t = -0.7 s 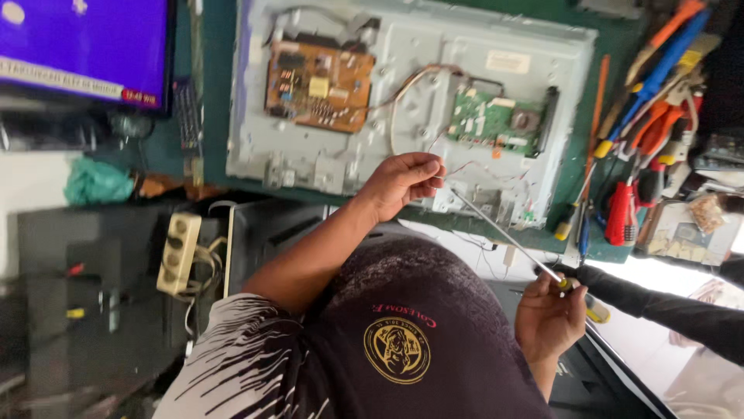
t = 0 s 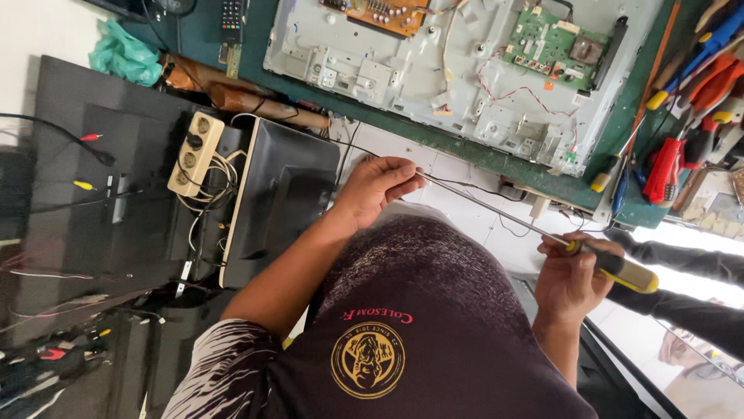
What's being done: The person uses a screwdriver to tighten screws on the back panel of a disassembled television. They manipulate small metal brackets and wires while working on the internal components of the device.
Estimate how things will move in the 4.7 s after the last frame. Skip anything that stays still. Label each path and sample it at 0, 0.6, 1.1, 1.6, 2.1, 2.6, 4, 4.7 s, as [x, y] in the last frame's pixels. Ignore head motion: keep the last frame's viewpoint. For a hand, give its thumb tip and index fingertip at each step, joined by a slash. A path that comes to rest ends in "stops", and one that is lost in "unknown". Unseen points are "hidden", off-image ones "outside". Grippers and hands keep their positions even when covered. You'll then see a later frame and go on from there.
long screwdriver with yellow and black handle: [560, 242] [542, 185] [481, 79] [435, 75] [403, 50] [387, 43] [379, 21] [371, 12]
left hand: [412, 169]/[413, 166] [393, 123]/[398, 127] [382, 120]/[376, 79] [382, 109]/[377, 79] [380, 108]/[376, 79] [379, 106]/[375, 76] [369, 57]/[369, 64] [359, 61]/[376, 39]
right hand: [593, 253]/[596, 243] [488, 163]/[497, 160] [433, 65]/[436, 66] [392, 72]/[398, 70] [365, 59]/[391, 79] [359, 58]/[365, 34] [358, 40]/[384, 38] [348, 24]/[377, 7]

